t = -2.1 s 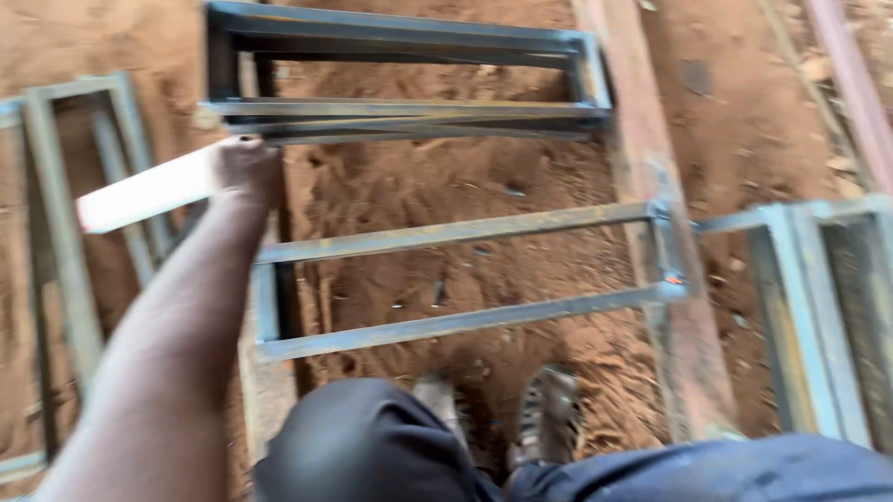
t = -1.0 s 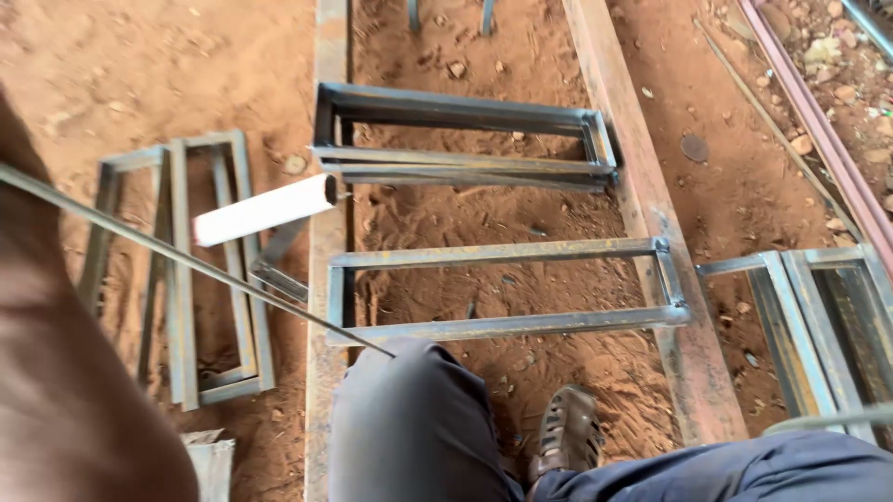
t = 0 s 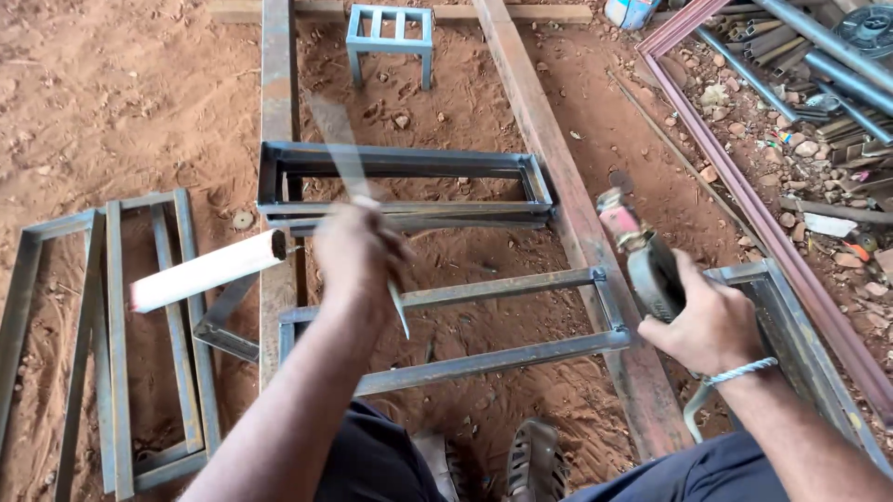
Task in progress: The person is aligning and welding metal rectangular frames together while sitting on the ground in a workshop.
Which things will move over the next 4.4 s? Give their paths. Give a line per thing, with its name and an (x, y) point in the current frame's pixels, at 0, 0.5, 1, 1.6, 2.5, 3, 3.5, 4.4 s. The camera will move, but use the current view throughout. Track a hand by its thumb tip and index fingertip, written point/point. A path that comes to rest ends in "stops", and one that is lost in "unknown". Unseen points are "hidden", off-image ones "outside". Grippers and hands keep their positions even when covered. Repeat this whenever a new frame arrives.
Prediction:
welding electrode rod: (366, 216) (450, 233) (346, 191) (327, 198) (307, 186) (309, 176) (428, 176) (438, 198)
welding electrode holder with cable: (649, 265) (635, 256) (623, 298) (593, 316) (592, 324) (589, 327) (611, 302) (582, 324)
left hand: (394, 225)/(405, 219) (441, 218)/(458, 232) (419, 194)/(429, 190) (446, 205)/(449, 198) (440, 200)/(441, 198) (451, 203)/(449, 199) (458, 206)/(452, 212) (384, 187)/(354, 209)
right hand: (641, 321)/(662, 248) (632, 310)/(658, 241) (661, 346)/(615, 289) (639, 372)/(585, 315) (625, 378)/(590, 348) (620, 376)/(588, 355) (608, 356)/(594, 290) (580, 368)/(569, 314)

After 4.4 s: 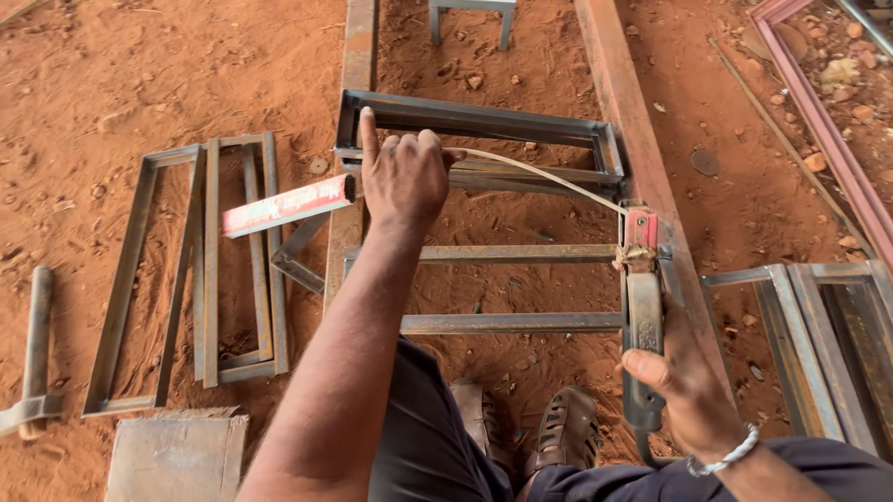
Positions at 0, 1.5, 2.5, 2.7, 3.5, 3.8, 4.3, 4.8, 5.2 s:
welding electrode rod: (509, 162) (410, 305) (405, 304) (405, 305) (403, 303) (406, 303) (409, 307) (407, 304) (429, 239)
welding electrode holder with cable: (642, 314) (538, 348) (537, 355) (533, 355) (530, 355) (534, 355) (532, 357) (533, 357) (564, 300)
left hand: (457, 145)/(425, 164) (525, 319)/(512, 294) (529, 320)/(505, 285) (535, 326)/(505, 287) (537, 332)/(507, 287) (534, 335)/(505, 288) (535, 336)/(504, 291) (535, 337)/(505, 290) (521, 321)/(513, 289)
right hand: (633, 357)/(630, 302) (550, 390)/(525, 319) (550, 392)/(524, 331) (548, 395)/(521, 330) (547, 395)/(518, 329) (550, 396)/(524, 327) (550, 398)/(519, 332) (549, 398)/(521, 330) (551, 355)/(577, 261)

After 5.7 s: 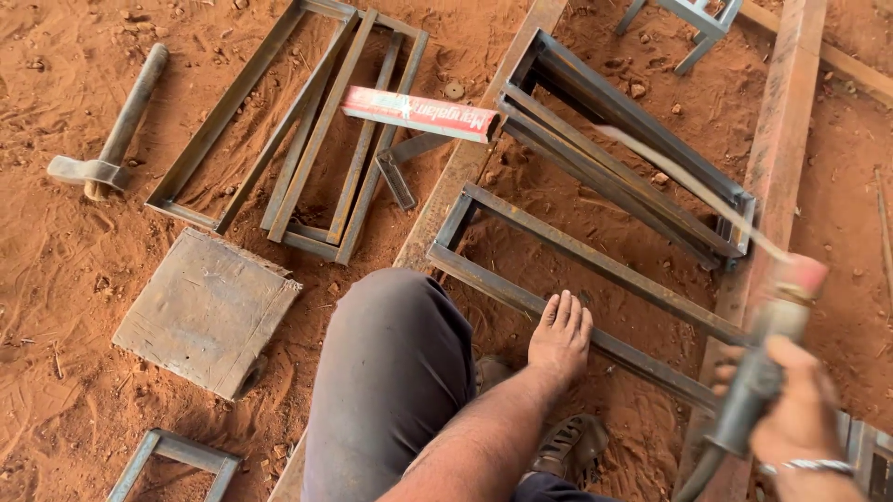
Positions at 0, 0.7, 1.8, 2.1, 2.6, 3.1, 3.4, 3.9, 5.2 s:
welding electrode rod: (694, 184) (563, 200) (557, 186) (560, 184) (605, 225) (554, 197) (561, 202) (610, 146) (629, 196)
welding electrode holder with cable: (765, 356) (627, 317) (618, 299) (627, 291) (654, 329) (617, 305) (626, 313) (702, 301) (726, 383)
left hand: (582, 339)/(585, 305) (583, 342)/(582, 306) (578, 342)/(580, 312) (580, 344)/(584, 313) (579, 350)/(583, 318) (584, 357)/(585, 316) (587, 358)/(584, 316) (603, 311)/(600, 290) (645, 204)/(640, 200)
right hand: (766, 350)/(751, 329) (633, 296)/(626, 292) (588, 311)/(638, 276) (613, 299)/(631, 286) (658, 295)/(645, 301) (582, 323)/(640, 281) (592, 331)/(633, 293) (671, 324)/(694, 296) (741, 419)/(702, 383)

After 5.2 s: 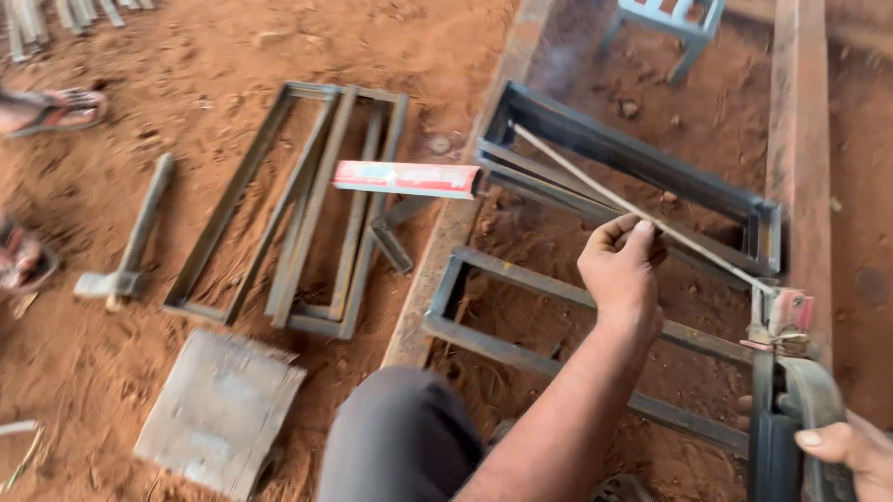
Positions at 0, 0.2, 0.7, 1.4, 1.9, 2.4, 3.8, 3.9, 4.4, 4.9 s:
welding electrode rod: (635, 212) (630, 207) (622, 208) (661, 200) (561, 300) (533, 310) (532, 318) stops
welding electrode holder with cable: (788, 397) (772, 402) (743, 384) (816, 372) (685, 417) (652, 418) (643, 422) stops
left hand: (643, 223)/(640, 218) (662, 213)/(651, 215) (654, 203)/(650, 209) (671, 327)/(656, 328) (651, 388)/(639, 352) (656, 402)/(641, 373) (644, 395)/(640, 377) (643, 400)/(638, 377) (649, 398)/(644, 374) (652, 394)/(643, 364)
right hand: (812, 438)/(762, 399) (794, 455)/(756, 418) (756, 422)/(734, 394) (770, 419)/(836, 333) (666, 445)/(710, 381) (632, 443)/(670, 382) (626, 448)/(659, 383) stops

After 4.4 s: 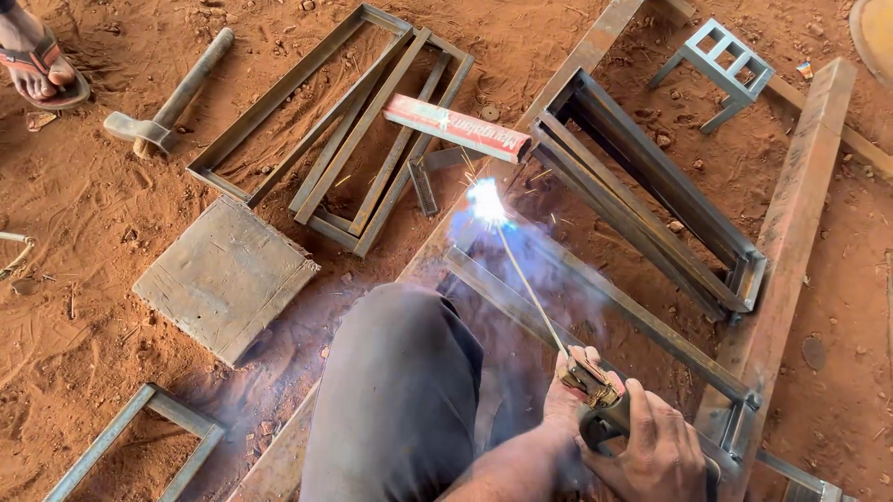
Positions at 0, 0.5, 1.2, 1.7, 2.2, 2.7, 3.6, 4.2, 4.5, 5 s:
welding electrode rod: (532, 290) (532, 294) (536, 294) (628, 225) (562, 242) (543, 264) stops
welding electrode holder with cable: (608, 411) (607, 411) (608, 408) (707, 394) (695, 347) (681, 362) (677, 358) stops
left hand: (598, 404)/(599, 382) (599, 402)/(598, 374) (561, 381)/(566, 359) (612, 400)/(612, 370) (611, 388)/(605, 372) (613, 394)/(606, 379) (610, 393)/(604, 381) stops
right hand: (581, 434)/(635, 378) (578, 438)/(636, 377) (583, 433)/(636, 375) (644, 417)/(733, 364) (710, 368)/(689, 318) (690, 378)/(671, 329) (688, 374)/(661, 325) (680, 372)/(658, 325) (681, 372)/(656, 325) (687, 370)/(662, 325)

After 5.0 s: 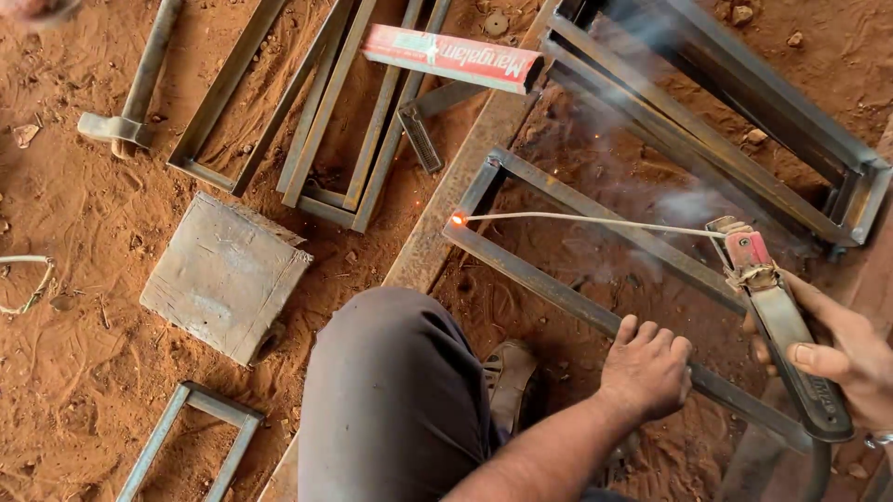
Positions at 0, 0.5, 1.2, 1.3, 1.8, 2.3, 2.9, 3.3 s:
welding electrode rod: (593, 220) (595, 227) (613, 200) (616, 203) (603, 234) outside outside hidden
welding electrode holder with cable: (779, 323) (774, 330) (801, 319) (801, 319) (774, 338) outside outside outside
left hand: (681, 370)/(672, 355) (682, 376)/(674, 358) (682, 371)/(672, 355) (683, 374)/(673, 358) (688, 381)/(678, 365) (727, 421)/(714, 400) (726, 416)/(737, 398) (693, 369)/(692, 352)
right hand: (793, 350)/(766, 278) (789, 355)/(757, 282) (803, 351)/(779, 284) (811, 351)/(785, 277) (787, 359)/(754, 289) outside outside outside

